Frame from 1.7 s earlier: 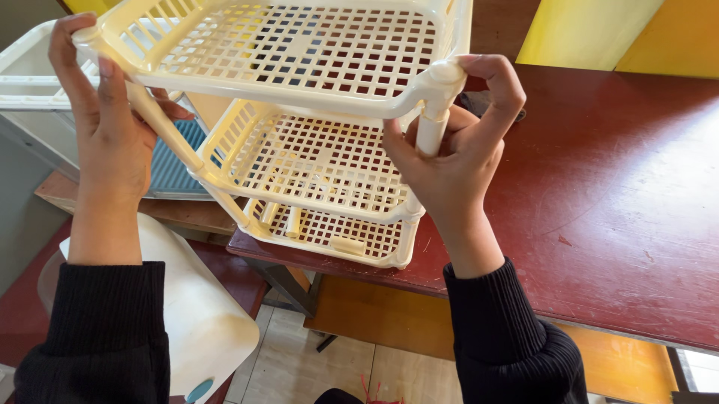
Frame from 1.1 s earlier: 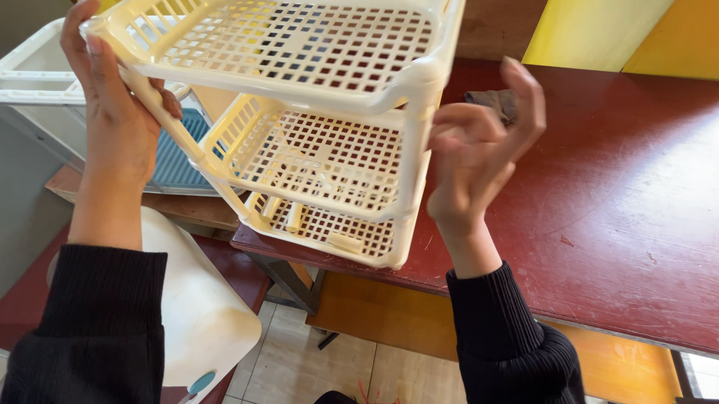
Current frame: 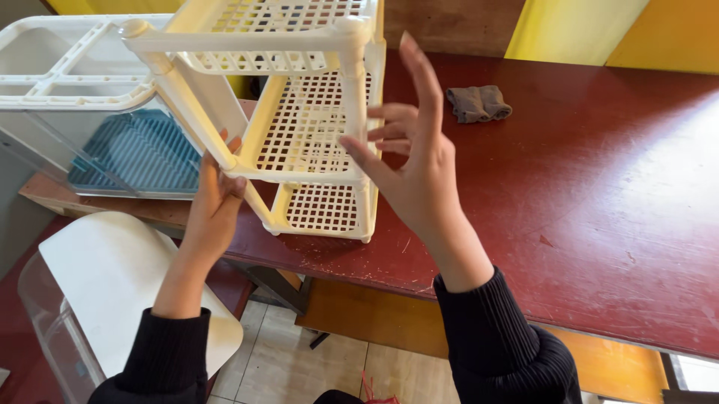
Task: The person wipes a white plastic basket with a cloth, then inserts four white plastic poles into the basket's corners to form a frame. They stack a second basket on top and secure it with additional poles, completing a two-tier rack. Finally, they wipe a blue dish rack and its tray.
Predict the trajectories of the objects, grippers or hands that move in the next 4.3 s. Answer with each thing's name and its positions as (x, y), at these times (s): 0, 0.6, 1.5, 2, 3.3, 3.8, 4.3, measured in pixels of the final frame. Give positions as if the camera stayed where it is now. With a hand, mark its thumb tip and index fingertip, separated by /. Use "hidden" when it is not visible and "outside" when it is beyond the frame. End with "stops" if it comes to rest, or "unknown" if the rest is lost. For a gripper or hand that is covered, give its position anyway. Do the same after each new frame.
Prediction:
cream three-tier plastic rack: (306, 123) (297, 124) (317, 114) (308, 114) (311, 107) (311, 109) (326, 110)
left hand: (240, 178)/(226, 138) (245, 180)/(233, 143) (248, 93)/(206, 35) (177, 88)/(126, 37) (183, 101)/(97, 66) (191, 73)/(112, 30) (257, 161)/(217, 120)
right hand: (341, 146)/(404, 58) (338, 102)/(374, 33) (422, 64)/outside (429, 39)/outside (449, 63)/(493, 18) (445, 64)/(496, 16) (415, 127)/(449, 95)

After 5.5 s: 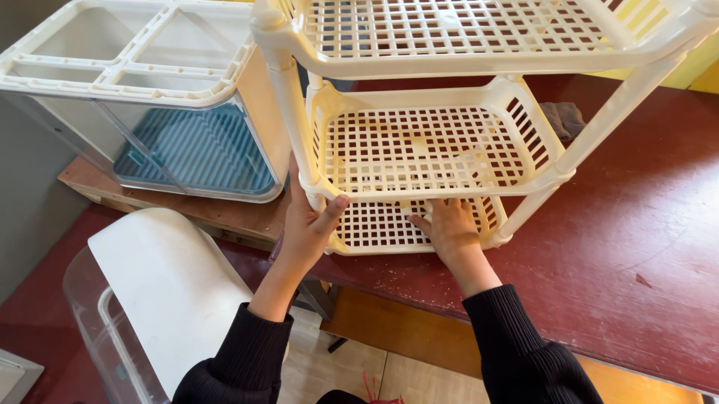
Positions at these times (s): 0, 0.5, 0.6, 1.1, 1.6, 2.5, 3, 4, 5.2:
cream three-tier plastic rack: (421, 140) (429, 126) (425, 120) (438, 95) (425, 88) (402, 102) (400, 106) (394, 102) (424, 101)
left hand: (343, 193)/(301, 142) (346, 163)/(301, 114) (342, 152)/(304, 105) (347, 81)/(323, 57) (354, 56)/(343, 80) (350, 62)/(339, 54) (350, 65)/(334, 38) (346, 46)/(344, 47) (503, 233)/(526, 199)
right hand: (448, 240)/(417, 207) (369, 206)/(388, 160) (371, 210)/(394, 180) (396, 205)/(417, 191) (446, 142)/(459, 130) (443, 113)/(460, 99) (443, 111)/(461, 96) (442, 105)/(462, 87) (507, 234)/(521, 198)

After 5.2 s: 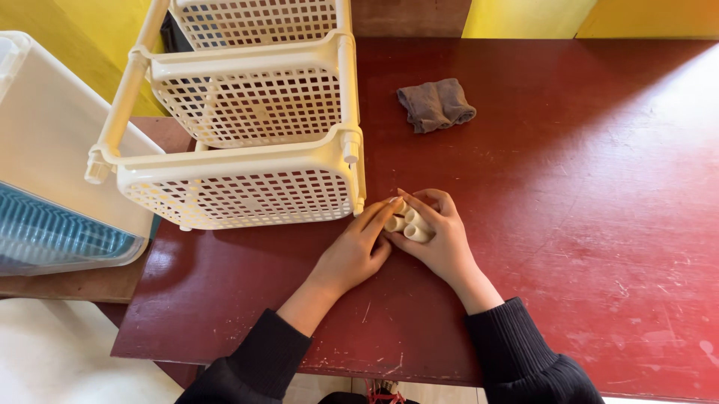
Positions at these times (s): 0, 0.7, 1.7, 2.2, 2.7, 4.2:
cream three-tier plastic rack: (249, 103) (249, 103) (253, 102) (246, 101) (245, 100) (231, 92)
short cream plastic leg tube: hidden hidden (384, 185) (386, 182) (387, 174) (374, 145)
left hand: (386, 240)/(399, 199) (388, 248)/(382, 221) (300, 182)/(289, 144) (249, 177)/(231, 143) (251, 176)/(235, 141) (267, 172)/(246, 133)
right hand: (394, 236)/(401, 193) (412, 219)/(428, 182) (373, 193)/(395, 181) (372, 186)/(392, 176) (372, 179)/(392, 168) (358, 160)/(384, 139)

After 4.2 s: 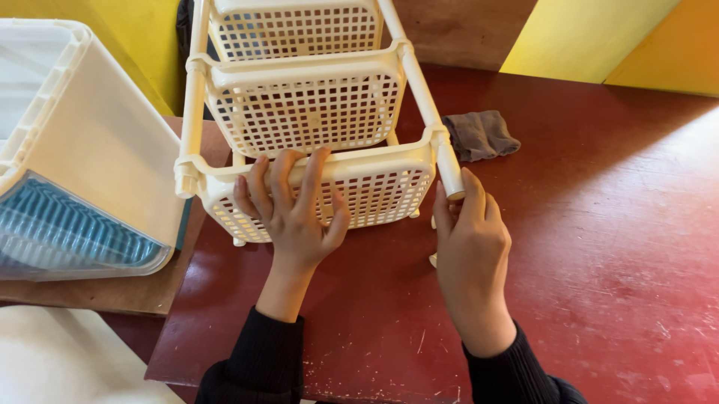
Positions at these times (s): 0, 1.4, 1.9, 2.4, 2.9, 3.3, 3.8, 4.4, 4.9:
cream three-tier plastic rack: (306, 110) (303, 117) (307, 115) (307, 115) (301, 112) (305, 111) (291, 104) (290, 96) (301, 97)
short cream plastic leg tube: (449, 173) (447, 160) (447, 160) (447, 160) (447, 160) (447, 160) (427, 151) (396, 121) (390, 147)
short cream plastic leg tube: hidden (443, 225) (425, 227) (419, 223) (415, 220) (417, 217) (401, 210) (398, 209) (396, 228)
left hand: (336, 191)/(322, 151) (355, 179)/(337, 145) (341, 186)/(329, 156) (338, 186)/(331, 156) (363, 152)/(344, 140) (390, 135)/(347, 167) (377, 135)/(325, 160) (328, 106)/(275, 138) (325, 116)/(268, 150)
right hand: (438, 187)/(465, 169) (439, 237)/(441, 219) (418, 232)/(435, 228) (415, 230)/(426, 222) (404, 235)/(433, 209) (413, 229)/(425, 216) (399, 219)/(411, 212) (384, 233)/(406, 185) (381, 261)/(395, 178)

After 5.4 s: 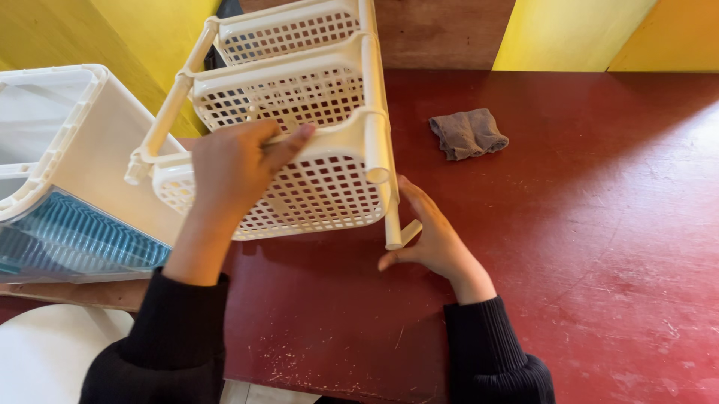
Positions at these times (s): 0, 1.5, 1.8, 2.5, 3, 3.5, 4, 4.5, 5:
cream three-tier plastic rack: (283, 110) (290, 112) (283, 113) (290, 111) (289, 111) (291, 112) (298, 112) (312, 110) (318, 118)
short cream plastic leg tube: (376, 155) (408, 146) (408, 146) (408, 146) (408, 146) (408, 146) (409, 144) (464, 89) (481, 82)
short cream plastic leg tube: (392, 228) (398, 212) (398, 212) (398, 212) (398, 212) (398, 212) (400, 211) (444, 165) (456, 158)
short cream plastic leg tube: (410, 232) (230, 230) (167, 204) (181, 198) (182, 195) (185, 192) (188, 193) (286, 202) (336, 210)
short cream plastic leg tube: (466, 275) (466, 275) (466, 275) (466, 275) (466, 275) (466, 275) (466, 275) (412, 273) (363, 269)
left hand: (313, 140)/(264, 165) (251, 243)/(218, 233) (182, 218)/(154, 207) (192, 220)/(167, 189) (185, 223)/(183, 151) (187, 213)/(186, 158) (210, 225)/(206, 168) (317, 220)/(293, 189) (344, 234)/(344, 225)
right hand: (380, 266)/(402, 179) (335, 240)/(335, 213) (250, 195)/(244, 165) (180, 234)/(237, 154) (185, 226)/(234, 157) (180, 223)/(233, 160) (416, 248)/(439, 242) (413, 282)/(417, 260) (363, 276)/(366, 257)

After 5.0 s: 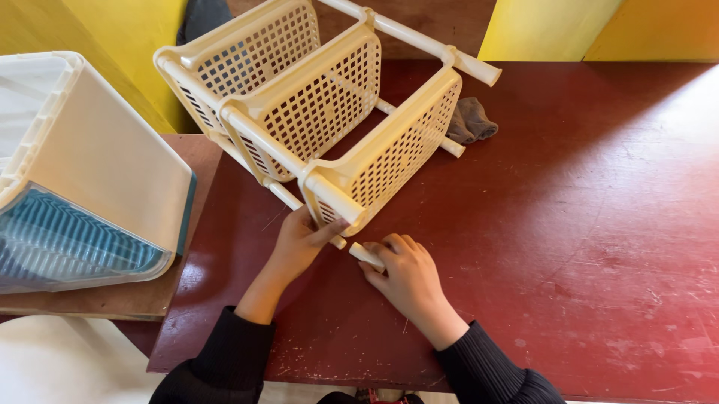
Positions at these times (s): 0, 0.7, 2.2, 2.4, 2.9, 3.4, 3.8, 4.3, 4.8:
cream three-tier plastic rack: (315, 107) (323, 114) (310, 111) (320, 90) (354, 81) (359, 96) (333, 119) (309, 74) (325, 17)
short cream plastic leg tube: (479, 70) (488, 59) (489, 58) (513, 79) (532, 161) (547, 205) (476, 234) (427, 176) (422, 119)
short cream plastic leg tube: (336, 199) (373, 198) (397, 214) (391, 229) (330, 274) (319, 291) (287, 275) (268, 194) (281, 126)
left hand: (344, 223)/(343, 214) (373, 217)/(370, 209) (360, 235)/(371, 207) (344, 229)/(360, 207) (290, 244)/(297, 204) (329, 273)/(289, 215) (278, 259)/(261, 228) (259, 187)/(229, 157) (277, 121)/(250, 100)
right hand: (365, 264)/(367, 244) (371, 259)/(376, 241) (433, 179)/(414, 141) (435, 191)/(412, 159) (396, 226)/(372, 213) (448, 240)/(488, 214) (471, 205)/(482, 174) (421, 157)/(433, 132) (422, 102)/(425, 105)

